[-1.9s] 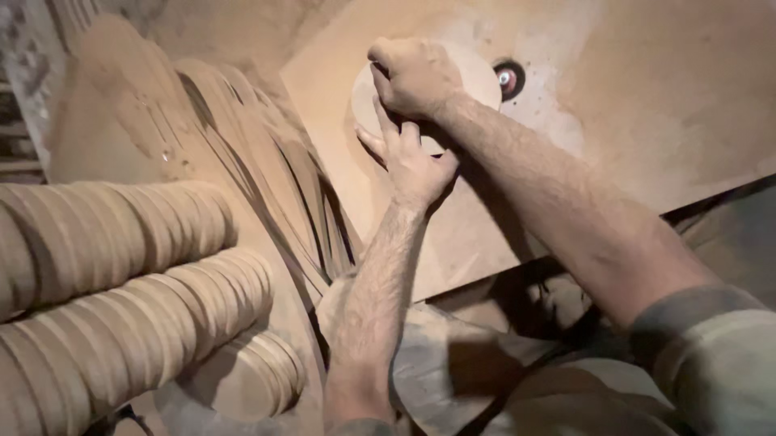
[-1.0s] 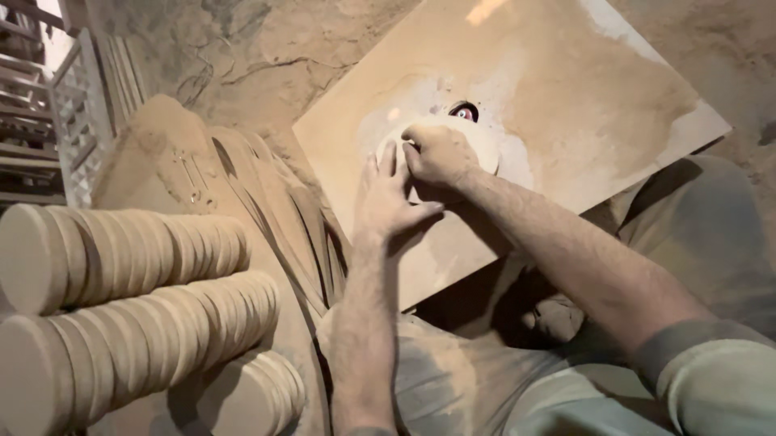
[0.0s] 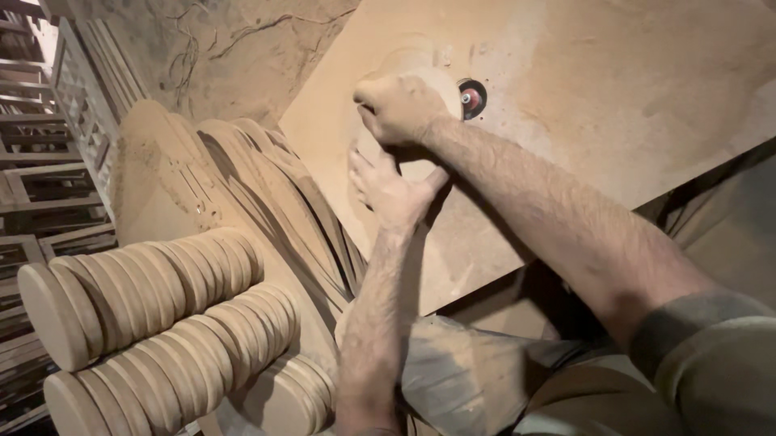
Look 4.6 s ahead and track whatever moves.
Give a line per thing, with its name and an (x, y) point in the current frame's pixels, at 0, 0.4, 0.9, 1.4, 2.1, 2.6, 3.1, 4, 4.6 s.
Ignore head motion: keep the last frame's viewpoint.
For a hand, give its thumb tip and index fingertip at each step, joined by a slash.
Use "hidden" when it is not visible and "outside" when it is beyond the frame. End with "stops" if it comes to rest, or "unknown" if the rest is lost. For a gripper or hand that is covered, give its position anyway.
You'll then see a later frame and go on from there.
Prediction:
oval wooden board: (410, 131) (411, 155) (413, 164) (411, 150) (397, 113) (395, 135) (407, 125) (391, 106) (393, 115)
left hand: (447, 170)/(385, 134) (453, 184)/(394, 154) (425, 204)/(395, 167) (433, 175)/(381, 127) (408, 128)/(386, 124) (406, 168)/(378, 135) (393, 199)/(377, 159) (424, 154)/(389, 127) (379, 141)/(346, 123)
right hand: (360, 108)/(363, 105) (366, 118)/(366, 110) (377, 131)/(378, 119) (366, 122)/(367, 114) (343, 75)/(341, 63) (368, 112)/(369, 101) (362, 98)/(364, 84) (350, 60)/(335, 40) (337, 79)/(322, 57)

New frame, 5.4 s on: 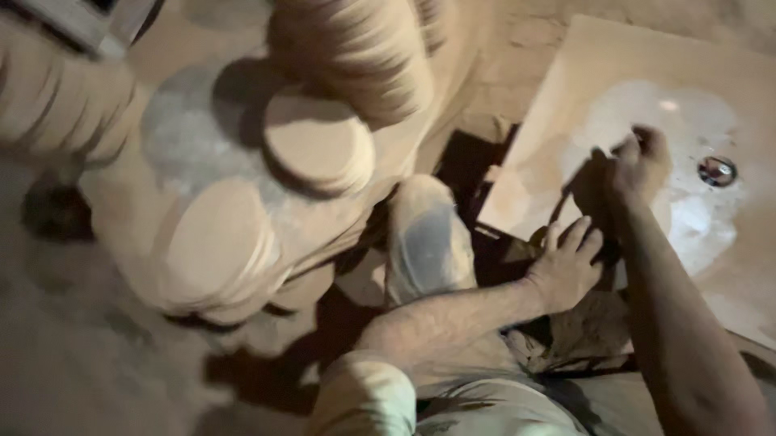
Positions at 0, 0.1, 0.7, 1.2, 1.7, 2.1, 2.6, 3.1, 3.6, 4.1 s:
oval wooden board: (600, 218) (596, 222) (421, 201) (297, 133) (306, 128) stops
oval wooden board: (215, 239) (215, 239) (215, 239) (215, 239) (215, 239) (230, 231) (436, 205) (595, 250) (601, 245) (633, 271)
left hand: (589, 277)/(591, 264) (587, 282)/(596, 260) (379, 213)/(361, 189) (277, 156)/(255, 145) (271, 216)/(224, 178) (260, 254)/(215, 202) (402, 234)/(424, 195) (539, 212)/(570, 191) (537, 204)/(580, 197) (597, 277)/(634, 238)
right hand: (632, 139)/(633, 128) (618, 152)/(622, 141) (473, 219)/(462, 205) (435, 218)/(423, 210) (521, 251)/(512, 246) (532, 270)/(525, 267) (519, 277)/(517, 243) (599, 321)/(667, 269) (622, 292)/(651, 262) (677, 291)/(679, 264)

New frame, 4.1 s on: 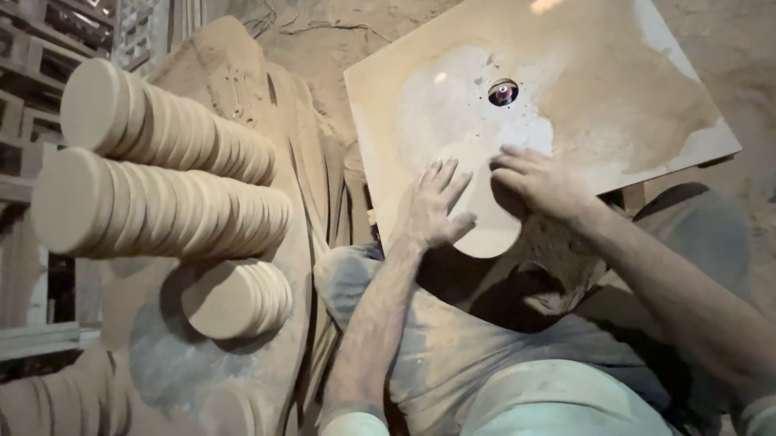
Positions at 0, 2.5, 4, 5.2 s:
oval wooden board: (478, 200) (444, 137) (470, 127) (444, 144)
left hand: (472, 220)/(468, 175) (469, 149)/(454, 117) (471, 174)/(448, 112) (474, 169)/(428, 124)
right hand: (516, 187)/(495, 171) (475, 152)/(453, 136) (463, 143)/(458, 128) unknown

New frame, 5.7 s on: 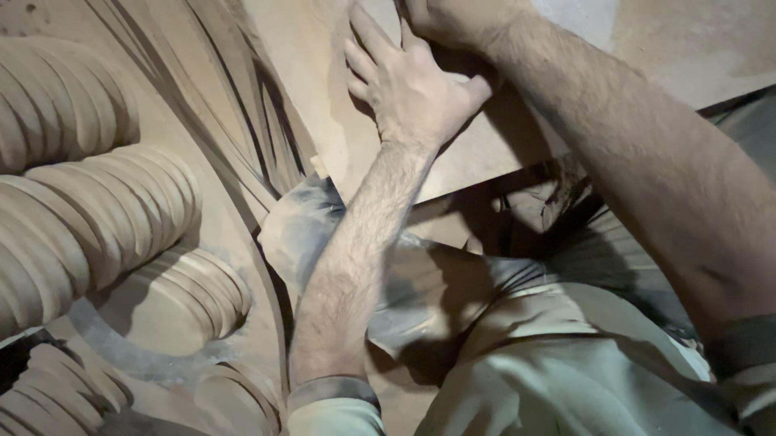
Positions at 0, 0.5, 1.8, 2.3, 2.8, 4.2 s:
oval wooden board: (430, 48) (442, 18) (433, 35) outside (420, 23) outside
left hand: (476, 81)/outside (472, 66)/outside (446, 76)/(394, 7) (449, 50)/outside (449, 84)/outside (454, 37)/(425, 5)

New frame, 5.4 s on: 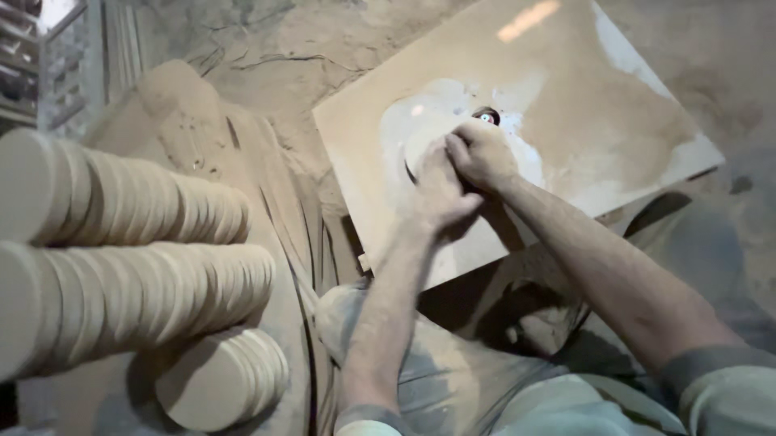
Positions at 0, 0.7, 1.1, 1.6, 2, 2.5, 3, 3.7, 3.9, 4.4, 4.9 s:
oval wooden board: (461, 155) (479, 147) (479, 154) (476, 159) (476, 190) (479, 190) (476, 165) (460, 138) (465, 139) (462, 170) (471, 151)
left hand: (479, 198)/(448, 141) (483, 189)/(441, 127) (502, 188)/(445, 131) (511, 190)/(448, 157) (505, 210)/(451, 174) (495, 217)/(448, 172) (498, 187)/(453, 140) (480, 157)/(446, 139) (478, 158)/(447, 141) (474, 185)/(445, 169) (458, 213)/(443, 165)
right hand: (449, 138)/(453, 139) (445, 127)/(449, 127) (438, 124)/(444, 122) (439, 115)/(443, 117) (446, 140)/(447, 141) (456, 149)/(455, 148) (439, 135)/(442, 135) (420, 95)/(421, 93) (429, 93)/(429, 86) (442, 124)/(443, 121) (436, 124)/(436, 120)

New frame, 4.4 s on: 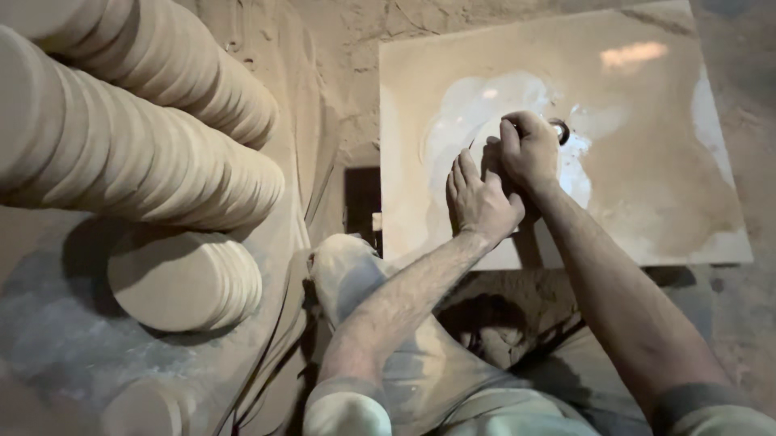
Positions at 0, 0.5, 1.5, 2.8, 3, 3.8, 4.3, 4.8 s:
oval wooden board: (507, 176) (526, 161) (542, 148) (546, 154) (543, 153) (512, 182) (517, 180) (534, 163)
left hand: (514, 195)/(488, 169) (492, 217)/(493, 164) (538, 196)/(534, 177) (537, 209)/(521, 137) (559, 195)/(508, 123) (538, 217)/(504, 170) (514, 219)/(486, 180) (542, 185)/(524, 132)
right hand: (504, 123)/(505, 120) (500, 120)/(500, 117) (499, 90)/(498, 87) (516, 124)/(511, 117) (506, 124)/(503, 118) (505, 131)/(502, 127) (505, 135)/(505, 128) (497, 130)/(493, 124)

